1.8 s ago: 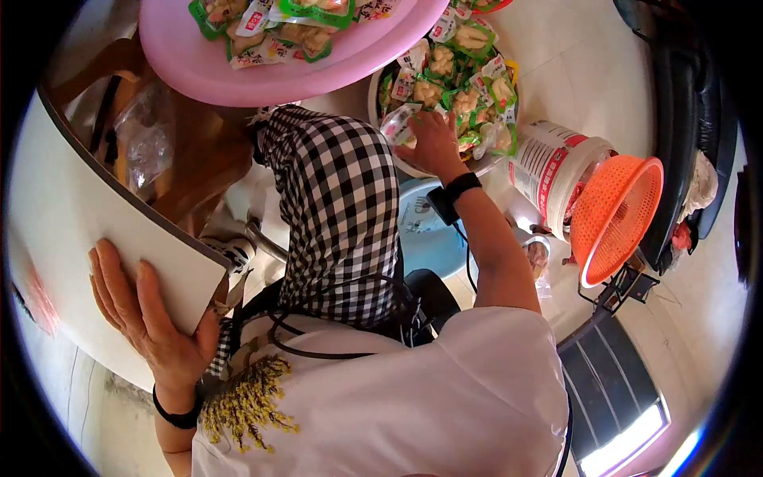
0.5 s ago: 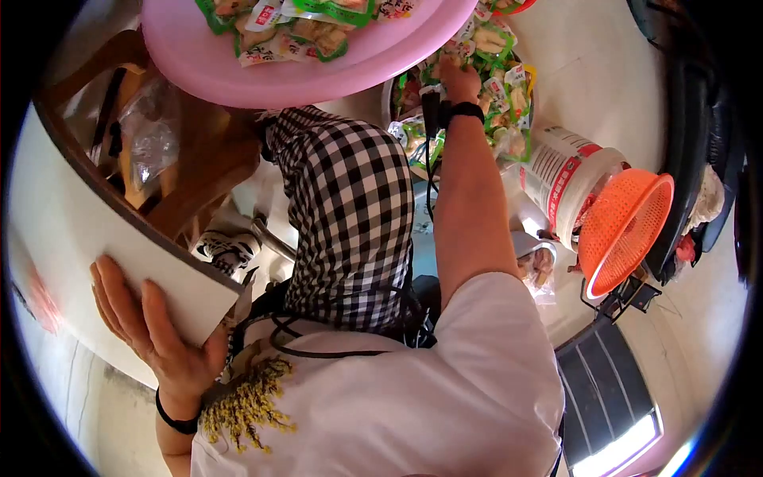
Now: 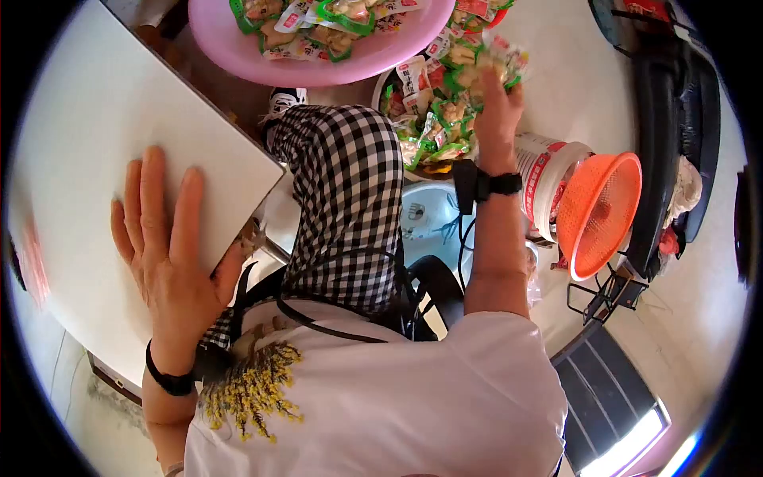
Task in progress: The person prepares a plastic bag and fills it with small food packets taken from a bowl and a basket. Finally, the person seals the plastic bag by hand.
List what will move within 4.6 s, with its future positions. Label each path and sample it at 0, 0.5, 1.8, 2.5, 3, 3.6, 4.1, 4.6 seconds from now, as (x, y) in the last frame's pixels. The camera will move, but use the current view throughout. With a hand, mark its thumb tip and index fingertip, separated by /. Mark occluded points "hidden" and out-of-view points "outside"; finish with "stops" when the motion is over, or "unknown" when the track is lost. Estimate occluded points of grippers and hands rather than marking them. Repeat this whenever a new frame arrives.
green snack packet: hidden hidden (448, 89) (492, 58) hidden hidden hidden hidden
green snack packet: hidden hidden hidden hidden hidden (450, 110) (475, 86) hidden
right hand: (482, 69)/(481, 61) (474, 81)/(473, 81) (430, 105)/(437, 92) (489, 90)/(484, 78) (436, 124)/(445, 116) (461, 98)/(467, 100) (504, 91)/(502, 99) (468, 87)/(469, 84)

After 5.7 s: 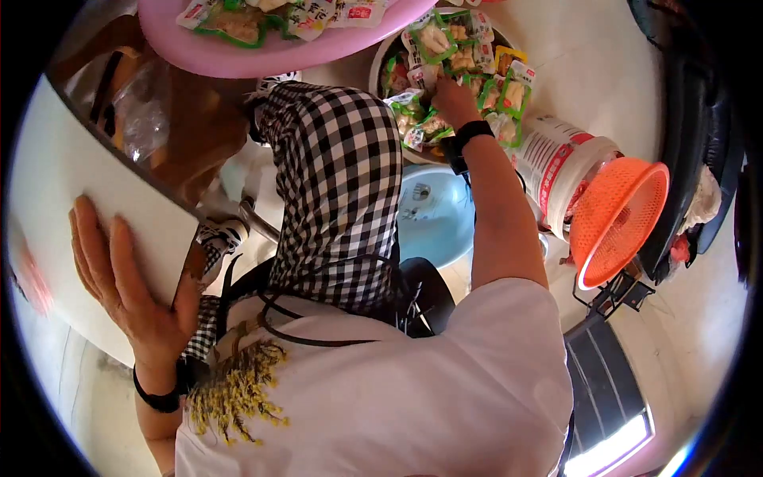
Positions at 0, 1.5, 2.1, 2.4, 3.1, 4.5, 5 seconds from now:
green snack packet: hidden hidden hidden hidden (474, 67) outside outside
right hand: (438, 105)/(441, 101) (407, 134)/(421, 116) (468, 80)/(477, 71) (474, 96)/(488, 74) (474, 73)/(483, 67) (526, 44)/(514, 40) (475, 38)/(477, 34)

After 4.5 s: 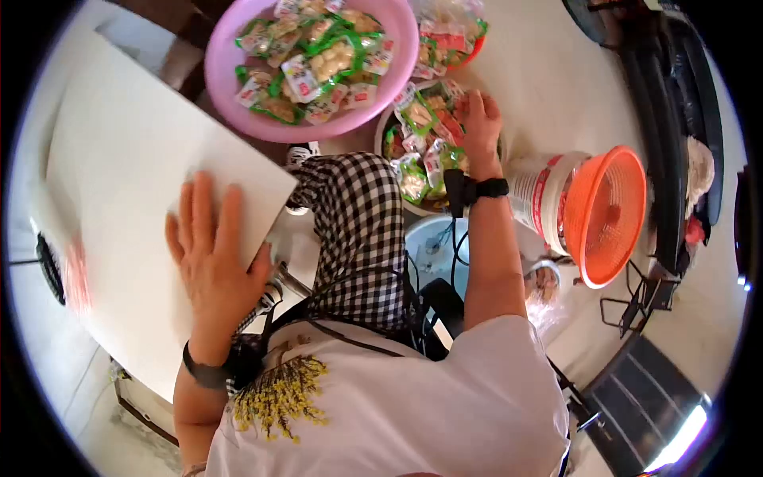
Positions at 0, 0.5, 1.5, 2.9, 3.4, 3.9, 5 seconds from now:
green snack packet: hidden (440, 105) (303, 55) hidden hidden hidden hidden
green snack packet: hidden hidden hidden (441, 43) (306, 77) stops
green snack packet: hidden hidden hidden hidden hidden (450, 161) (438, 146)
left hand: (249, 247)/(227, 188) (250, 246)/(225, 193) (251, 243)/(227, 183) (262, 245)/(233, 183) (254, 233)/(240, 176) (255, 228)/(241, 173) (257, 222)/(243, 164)
right hand: (470, 93)/(463, 93) (446, 101)/(448, 98) (460, 58)/(455, 56) (473, 61)/(460, 59) (512, 164)/(504, 164) (453, 174)/(467, 167) (453, 159)/(460, 160)

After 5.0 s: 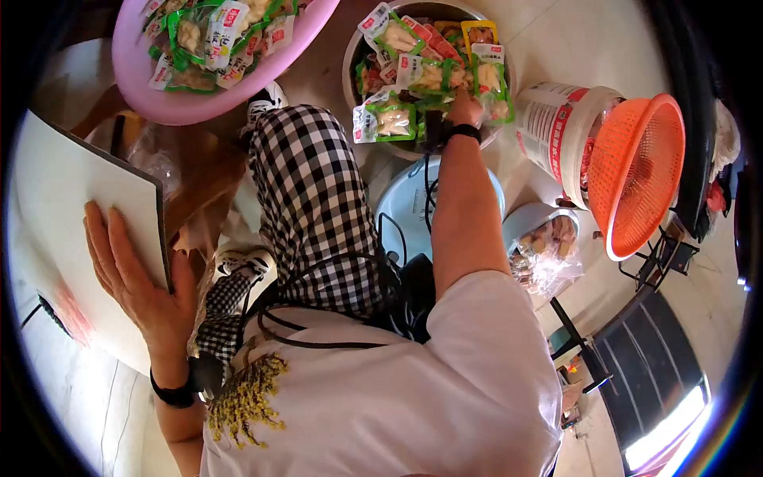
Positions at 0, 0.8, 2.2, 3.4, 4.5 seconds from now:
pink plastic basin: (221, 42) (221, 42) (193, 6) hidden hidden
green snack packet: (429, 75) (409, 71) (409, 71) hidden hidden
left hand: (162, 247)/(111, 202) (163, 244)/(109, 198) (173, 249)/(114, 200) (122, 316)/(66, 293) (161, 401)/(150, 388)
right hand: (450, 90)/(459, 90) (456, 73)/(467, 78) (305, 25)/(302, 24) (527, 403)/(575, 110) (64, 318)/(71, 294)

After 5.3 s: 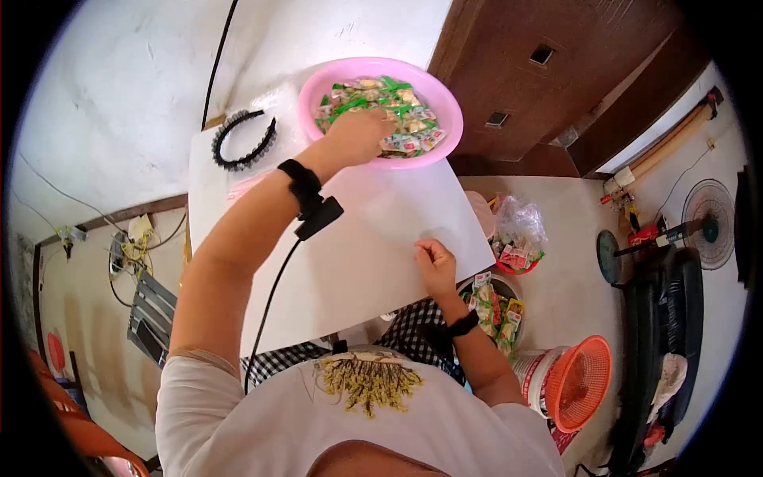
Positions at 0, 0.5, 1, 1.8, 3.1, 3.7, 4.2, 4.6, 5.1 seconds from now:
green snack packet: hidden (378, 97) (350, 146) (311, 224) stops
green snack packet: hidden hidden hidden hidden hidden (416, 130) (443, 138) (397, 213) (360, 216)
left hand: (378, 145)/(385, 134) (368, 96)/(375, 98) (295, 243)/(308, 232) (313, 257)/(302, 220) (310, 258)/(303, 221) unknown
right hand: (418, 250)/(415, 247) (418, 248)/(416, 248) (396, 217)/(396, 215) (364, 120)/(368, 111) (403, 169)/(408, 172) (420, 136)/(414, 122) (460, 141)/(448, 130) (406, 223)/(404, 203) (361, 229)/(365, 213)

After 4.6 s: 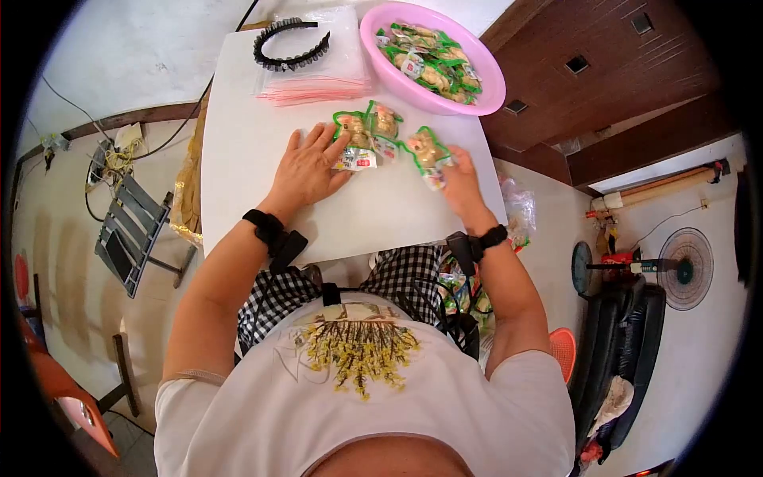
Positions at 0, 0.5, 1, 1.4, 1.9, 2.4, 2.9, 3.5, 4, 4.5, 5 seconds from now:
green snack packet: (429, 155) (399, 146) (395, 145) (395, 145) (395, 145) (395, 145) (395, 145) (395, 145) (395, 145) (395, 145) hidden
green snack packet: hidden hidden (421, 72) (426, 72) (419, 183) (363, 241) (449, 170) (425, 145) (413, 146) stops
clear zip bag with red strip: (310, 57) (310, 57) (310, 57) (310, 57) (310, 57) (310, 57) (310, 57) (310, 57) (311, 60) (322, 40) (362, 106)
left hand: (343, 172)/(344, 132) (342, 173)/(338, 125) (340, 172)/(337, 122) (340, 172)/(333, 125) (341, 169)/(333, 128) (330, 164)/(330, 125) (324, 176)/(326, 131) (362, 185)/(372, 148) (311, 75)/(311, 72) (328, 43)/(326, 44) (352, 137)/(348, 135)
right hand: (442, 165)/(443, 146) (406, 155)/(410, 142) (440, 84)/(435, 65) (438, 80)/(442, 74) (456, 147)/(460, 147) (385, 259)/(375, 232) (460, 177)/(450, 170) (409, 186)/(419, 156) (411, 198)/(417, 177) (409, 194)/(409, 178) (367, 144)/(351, 145)

